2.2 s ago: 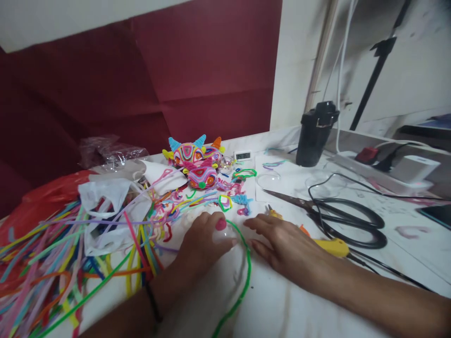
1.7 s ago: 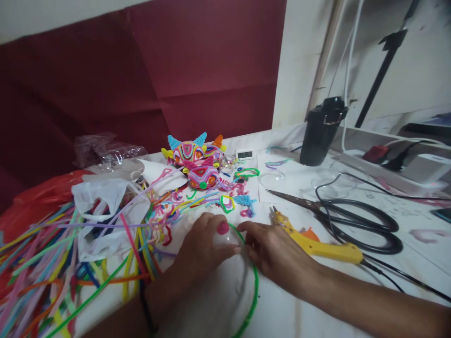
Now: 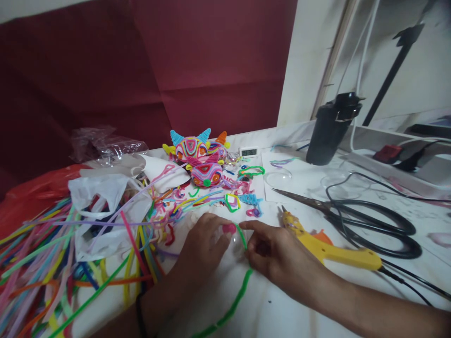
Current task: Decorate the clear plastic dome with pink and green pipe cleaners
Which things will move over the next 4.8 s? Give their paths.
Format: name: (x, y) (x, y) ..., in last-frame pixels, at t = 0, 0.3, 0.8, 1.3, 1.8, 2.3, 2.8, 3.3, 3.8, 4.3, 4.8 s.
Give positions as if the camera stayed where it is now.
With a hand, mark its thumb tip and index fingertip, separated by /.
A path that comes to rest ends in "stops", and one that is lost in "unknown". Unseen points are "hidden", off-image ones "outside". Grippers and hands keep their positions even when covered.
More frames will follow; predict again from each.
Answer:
green pipe cleaner: (248, 275) (246, 277) (242, 282) (240, 282) (241, 277) (245, 274) (246, 274) (249, 273) (252, 271) (252, 270) (257, 270)
left hand: (230, 231)/(234, 231) (229, 231)/(235, 232) (227, 231)/(234, 232) (226, 232)/(233, 233) (227, 232)/(232, 231) (229, 233)/(232, 230) (228, 232)/(228, 227) (229, 233)/(229, 227) (228, 232)/(230, 228) (229, 232)/(229, 228) (233, 233)/(227, 223)
right hand: (250, 254)/(236, 230) (251, 256)/(233, 240) (249, 258)/(238, 253) (248, 258)/(235, 247) (247, 255)/(238, 248) (237, 225)/(235, 232) (234, 228)/(235, 230) (237, 226)/(231, 231) (245, 225)/(231, 232) (246, 226)/(238, 219) (257, 253)/(253, 241)

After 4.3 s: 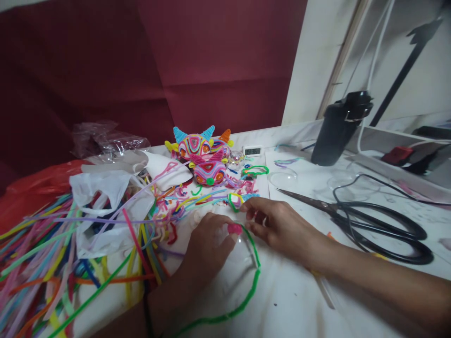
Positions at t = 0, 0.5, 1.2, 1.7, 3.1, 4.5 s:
clear plastic dome with pink coil: (238, 241) (242, 244) (242, 245) (246, 253) (247, 252) (248, 256)
green pipe cleaner: (258, 271) (262, 272) (266, 277) (274, 290) (286, 289) (289, 293)
left hand: (233, 232)/(233, 228) (238, 234)/(232, 223) (241, 260)/(233, 214) (241, 249)/(243, 226) (242, 246)/(247, 236) (238, 241)/(238, 240)
right hand: (252, 227)/(243, 219) (262, 254)/(259, 242) (269, 253)/(260, 241) (268, 251)/(264, 245) (265, 242)/(254, 238) (253, 237)/(249, 251)

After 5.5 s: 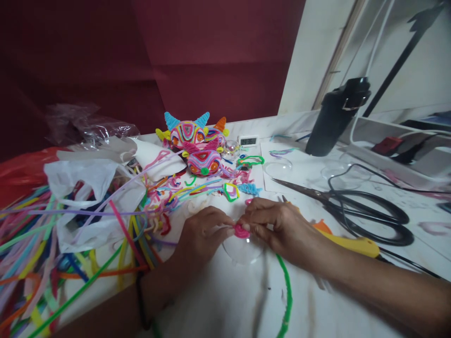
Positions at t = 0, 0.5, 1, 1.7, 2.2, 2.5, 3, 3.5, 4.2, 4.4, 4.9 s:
green pipe cleaner: (288, 285) (289, 287) (279, 280) (285, 283) (281, 281) (265, 271) (268, 271) (258, 271) (234, 254) stops
right hand: (252, 226)/(242, 238) (248, 225)/(245, 241) (249, 223)/(240, 229) (261, 231)/(248, 221) (260, 231)/(247, 218) (259, 232)/(249, 224) (264, 236)/(250, 233) (262, 238)/(247, 237) (254, 241)/(246, 239) (252, 233)/(245, 234) (255, 233)/(246, 235)

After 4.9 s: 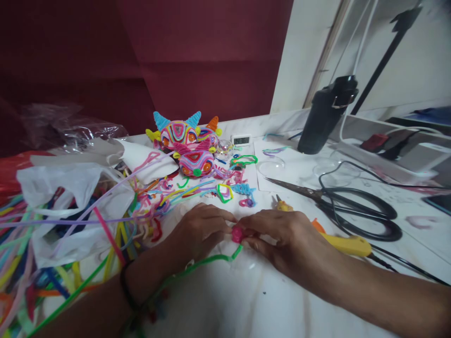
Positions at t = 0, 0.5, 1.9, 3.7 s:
green pipe cleaner: (227, 257) (226, 257) (228, 260) (249, 269)
left hand: (229, 229)/(231, 235) (229, 233)/(234, 236) (232, 242)/(243, 240) (231, 243)/(251, 240)
right hand: (248, 237)/(238, 240) (249, 235)/(239, 237) (247, 237)/(239, 231) (400, 272)/(365, 252)

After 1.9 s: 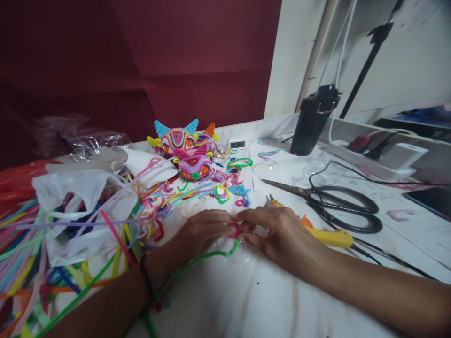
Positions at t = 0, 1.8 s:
green pipe cleaner: (224, 253) (242, 260)
right hand: (242, 233)/(234, 227) (377, 259)/(347, 242)

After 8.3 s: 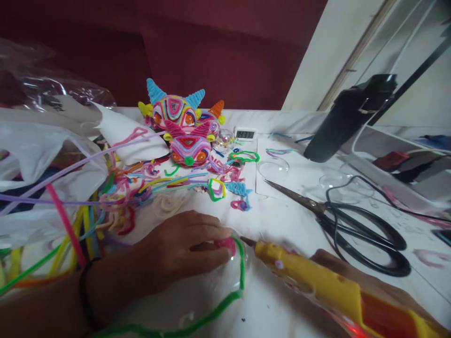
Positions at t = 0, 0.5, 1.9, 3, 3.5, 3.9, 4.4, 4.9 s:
clear plastic dome with pink coil: (228, 260) (228, 262) (225, 262) (227, 259) (229, 270) (227, 270) (228, 267) (228, 263)
green pipe cleaner: (235, 295) (235, 297) (221, 307) (204, 299) (210, 293) (212, 299) (225, 312) outside
yellow hot glue gun: hidden (328, 287) (302, 275) stops
left hand: (213, 261)/(232, 257) (211, 264)/(232, 260) (215, 261)/(233, 258) (218, 271)/(236, 260) (211, 270)/(238, 260) (218, 283)/(247, 268) (230, 293)/(251, 266) (237, 284)/(244, 255)

